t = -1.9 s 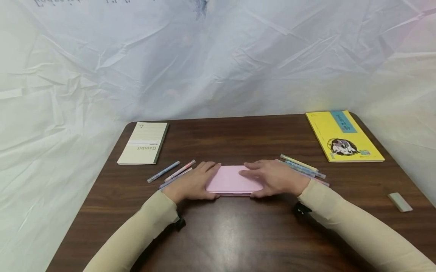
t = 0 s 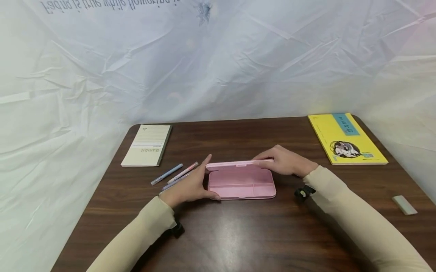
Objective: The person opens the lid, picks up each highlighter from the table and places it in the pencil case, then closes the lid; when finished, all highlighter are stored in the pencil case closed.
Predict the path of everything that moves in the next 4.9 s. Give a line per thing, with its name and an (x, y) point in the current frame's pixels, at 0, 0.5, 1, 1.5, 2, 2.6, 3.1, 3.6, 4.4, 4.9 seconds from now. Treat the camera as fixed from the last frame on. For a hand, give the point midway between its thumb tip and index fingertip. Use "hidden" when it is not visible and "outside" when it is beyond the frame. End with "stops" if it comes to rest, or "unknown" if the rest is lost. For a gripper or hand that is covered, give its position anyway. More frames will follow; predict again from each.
left hand: (217, 176) (218, 176) (223, 184) stops
right hand: (254, 164) (257, 146) (255, 149) (257, 151) (267, 151) (305, 164) (335, 186) (332, 193) stops

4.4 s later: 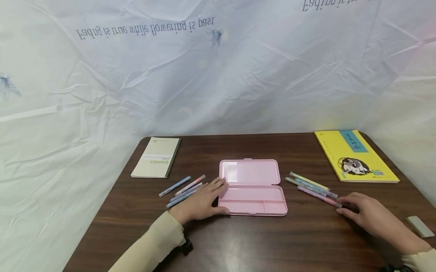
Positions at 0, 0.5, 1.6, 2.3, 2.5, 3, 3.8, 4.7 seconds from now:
pink highlighter: (320, 196) (319, 197) (303, 186) (262, 185) (256, 187) (247, 191) (242, 190) (242, 191)
right hand: (341, 209) (341, 207) (320, 192) (280, 190) (273, 192) (262, 194) (255, 194) (255, 195)

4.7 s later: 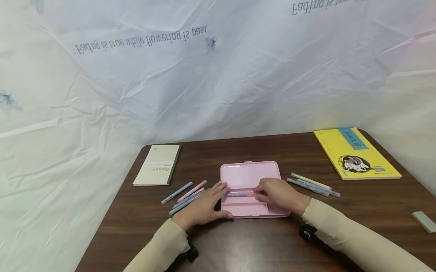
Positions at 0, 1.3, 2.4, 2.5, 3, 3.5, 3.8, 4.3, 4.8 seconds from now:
right hand: (256, 197) (288, 183) (332, 194) (333, 196) (336, 198) stops

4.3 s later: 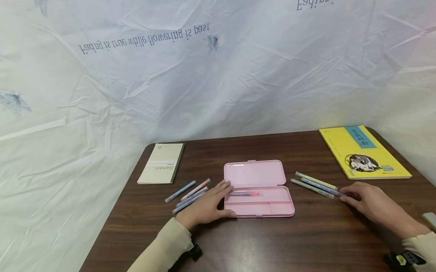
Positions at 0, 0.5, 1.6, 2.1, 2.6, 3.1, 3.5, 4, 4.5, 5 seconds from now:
blue highlighter: (323, 187) (323, 186) (288, 174) (265, 177) (253, 186) (249, 191) (248, 193) (247, 194) stops
right hand: (344, 199) (345, 197) (309, 181) (285, 184) (271, 190) (268, 195) (266, 196) (265, 197) stops

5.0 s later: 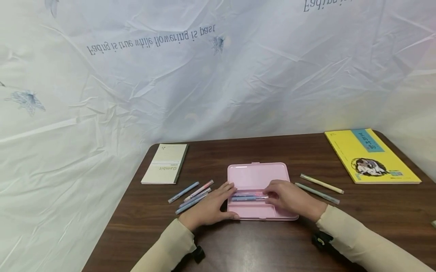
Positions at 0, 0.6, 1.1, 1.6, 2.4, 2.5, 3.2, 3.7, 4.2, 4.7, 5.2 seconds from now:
right hand: (266, 201) (267, 200) (288, 187) (315, 186) (334, 195) (334, 197) (335, 201) (337, 202) (337, 202) (338, 201) (335, 198)

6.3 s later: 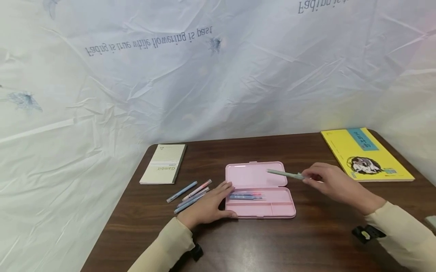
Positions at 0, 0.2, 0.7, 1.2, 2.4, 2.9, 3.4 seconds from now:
green highlighter: (287, 175) (279, 175) (263, 184) (252, 194) (245, 200) stops
right hand: (306, 182) (296, 182) (281, 188) (270, 197) (263, 203) (265, 200) (287, 189)

